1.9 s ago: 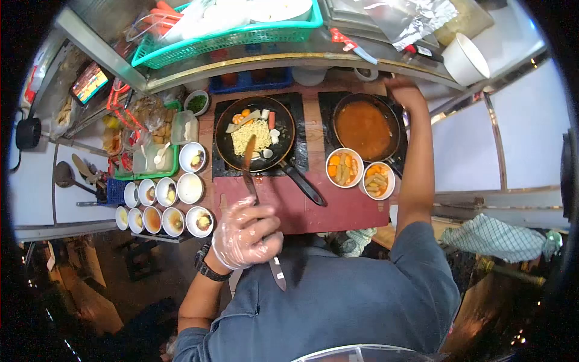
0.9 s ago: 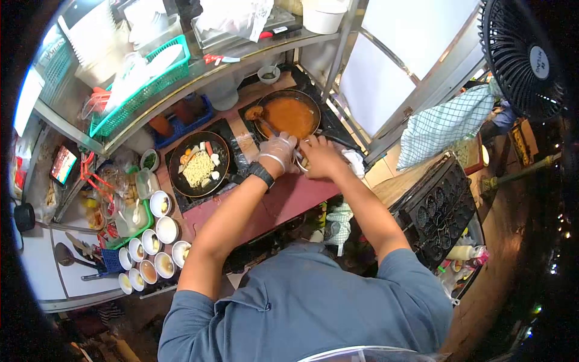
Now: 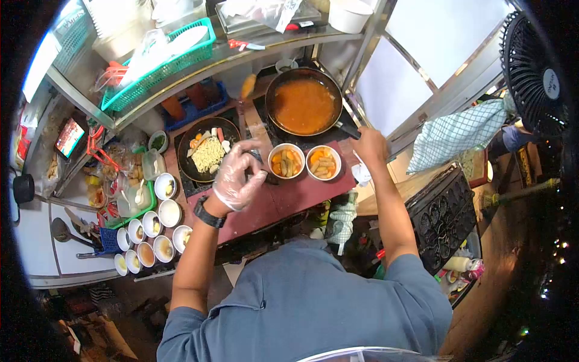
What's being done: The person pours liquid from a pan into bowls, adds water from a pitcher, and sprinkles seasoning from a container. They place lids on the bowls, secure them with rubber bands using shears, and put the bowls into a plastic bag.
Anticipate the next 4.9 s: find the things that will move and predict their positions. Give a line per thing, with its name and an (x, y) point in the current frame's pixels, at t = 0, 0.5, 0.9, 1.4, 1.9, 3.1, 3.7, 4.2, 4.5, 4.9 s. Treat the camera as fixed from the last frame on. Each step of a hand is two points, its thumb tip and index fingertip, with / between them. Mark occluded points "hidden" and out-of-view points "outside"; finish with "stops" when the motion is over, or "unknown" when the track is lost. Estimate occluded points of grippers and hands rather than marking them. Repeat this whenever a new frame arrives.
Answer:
wooden ladle: (243, 118) (249, 146) (245, 158) (243, 162) (238, 164) (233, 164) (238, 161) (257, 160) (265, 160) (267, 163)
black frying pan: (304, 102) (304, 118) (308, 120) (305, 120) (302, 117) hidden (301, 116) (337, 121) (348, 127) (349, 126)
left hand: (259, 172)/(256, 169) (237, 192)/(252, 177) (246, 200)/(245, 173) (240, 203)/(246, 191) (226, 207)/(240, 200) (220, 210)/(235, 201) (228, 205)/(236, 186) (238, 206)/(256, 202) (247, 207)/(263, 204) (249, 204)/(265, 204)
right hand: (353, 136)/(359, 132) (358, 155)/(366, 149) (364, 162)/(372, 156) stops

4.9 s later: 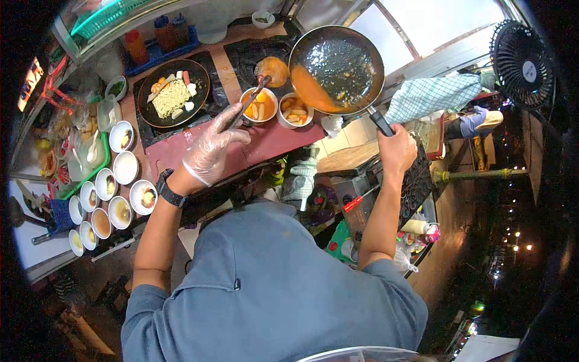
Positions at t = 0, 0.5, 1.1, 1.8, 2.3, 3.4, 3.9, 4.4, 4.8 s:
wooden ladle: (253, 94) (252, 94) (252, 92) (247, 86) (242, 78) (212, 84) (245, 100) (242, 100) (254, 110)
black frying pan: (337, 71) (336, 65) (335, 63) (334, 61) (334, 61) (294, 54) (273, 53) (273, 61) (270, 59)
left hand: (228, 141)/(248, 139) (227, 145)/(246, 141) (223, 145)/(245, 138) (216, 141)/(238, 135) (210, 135)/(233, 128) (188, 146)/(198, 132) (221, 142)/(225, 119) (217, 139)/(226, 113) (234, 146)/(241, 121)
right hand: (383, 127)/(391, 126) (385, 124)/(393, 122) (387, 123)/(394, 120) (388, 118)/(394, 120) (390, 115)/(396, 119) (368, 102)/(368, 103) (363, 92)/(362, 94) (369, 89)/(368, 95) (367, 84)/(367, 91)

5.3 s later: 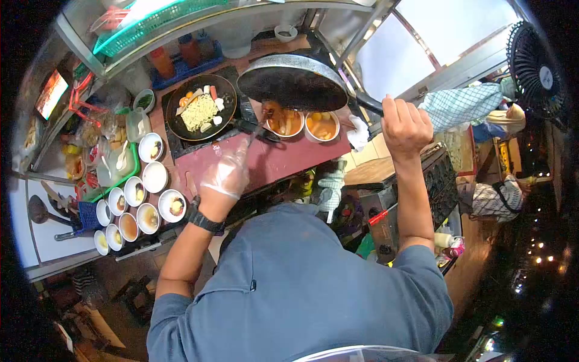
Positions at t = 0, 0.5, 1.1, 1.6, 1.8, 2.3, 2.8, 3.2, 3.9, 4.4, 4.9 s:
wooden ladle: (257, 132) (254, 131) (226, 113) (239, 108) (256, 116) stops
black frying pan: (293, 83) (298, 84) (298, 67) (296, 78) stops
translucent plastic pitcher: (235, 41) (235, 41) (235, 41) (235, 41) (235, 41) (266, 40) (308, 42) (352, 53) (356, 58) (355, 55) (356, 53)
small clear plastic cup: hidden hidden hidden hidden hidden hidden outside (302, 56) (301, 62) (300, 59) (298, 56)
left hand: (243, 164)/(247, 139) (237, 165)/(239, 143) (246, 137)/(239, 121) (270, 123)/(253, 118) (274, 123)/(255, 117) outside outside (312, 67)/(308, 44) (310, 72)/(311, 40) (309, 70)/(308, 38) (308, 68)/(306, 39)
right hand: (390, 97)/(391, 107) (396, 95)/(396, 104) (341, 101)/(351, 95) (343, 108)/(351, 99) (312, 72)/(319, 56) (250, 18)/(253, 10) (316, 22)/(323, 14) (351, 37)/(356, 28) (350, 46)/(355, 34) (350, 44)/(355, 34) (356, 45)/(360, 36)

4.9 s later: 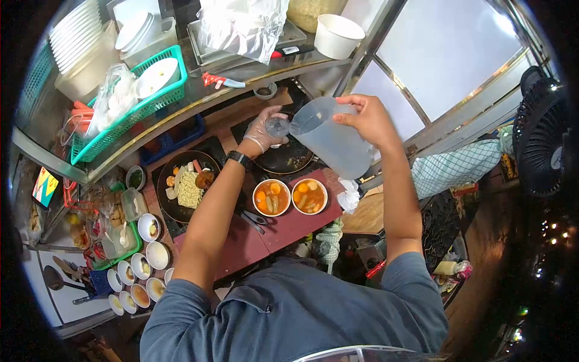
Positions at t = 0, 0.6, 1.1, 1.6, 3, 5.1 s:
translucent plastic pitcher: (331, 138) (348, 139) (336, 142) (232, 115) (215, 110) (215, 110)
small clear plastic cup: (277, 127) (269, 118) (263, 109) (239, 160) (292, 17) hidden
clear plastic bag: (242, 27) (242, 27) (242, 27) (242, 27) (230, 22) hidden
left hand: (288, 141)/(282, 106) (269, 107)/(271, 99) (272, 121)/(273, 117) (246, 173)/(234, 134) (225, 16)/outside unknown
right hand: (333, 119)/(338, 103) (369, 126)/(371, 105) (369, 124)/(366, 104) (251, 78)/(251, 73) (305, 201)/(314, 191) unknown

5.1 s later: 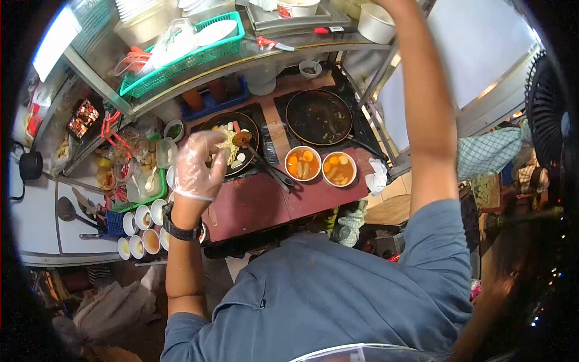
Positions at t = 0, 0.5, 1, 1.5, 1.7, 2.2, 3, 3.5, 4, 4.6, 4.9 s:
white paper bowl with red logo: (297, 7) (320, 124) (329, 104) (256, 189) (241, 201) (236, 199) stops
white tissue: hidden hidden hidden hidden hidden hidden hidden hidden (266, 122) (319, 142) (329, 142)

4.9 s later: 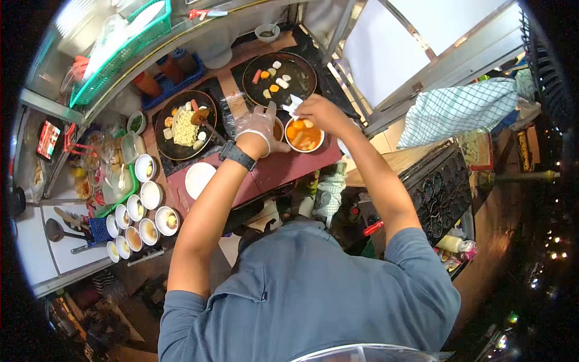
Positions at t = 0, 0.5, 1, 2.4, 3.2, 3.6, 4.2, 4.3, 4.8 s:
white tissue: (292, 106) (344, 131) (346, 136) stops
clear square seasoning container: (133, 148) (133, 148) (133, 148) (197, 214) (247, 197) (247, 204) (246, 209) stops
small spoon: hidden hidden hidden (162, 216) (272, 117) (279, 109) (301, 111) (318, 112) (327, 118)
left hand: (284, 148)/(269, 105) (276, 140)/(268, 118) (190, 263)/(190, 250) (178, 248)/(143, 199) (245, 228)/(213, 174) (249, 231)/(218, 181) (240, 240)/(211, 189) (238, 243)/(210, 191) (239, 245)/(217, 192)
right hand: (303, 114)/(299, 110) (340, 135)/(337, 125) (129, 165)/(129, 156) (167, 214)/(163, 211) (283, 104)/(280, 105) (290, 96)/(286, 96) (310, 100)/(306, 100) (325, 103)/(321, 102) (336, 109)/(332, 109)

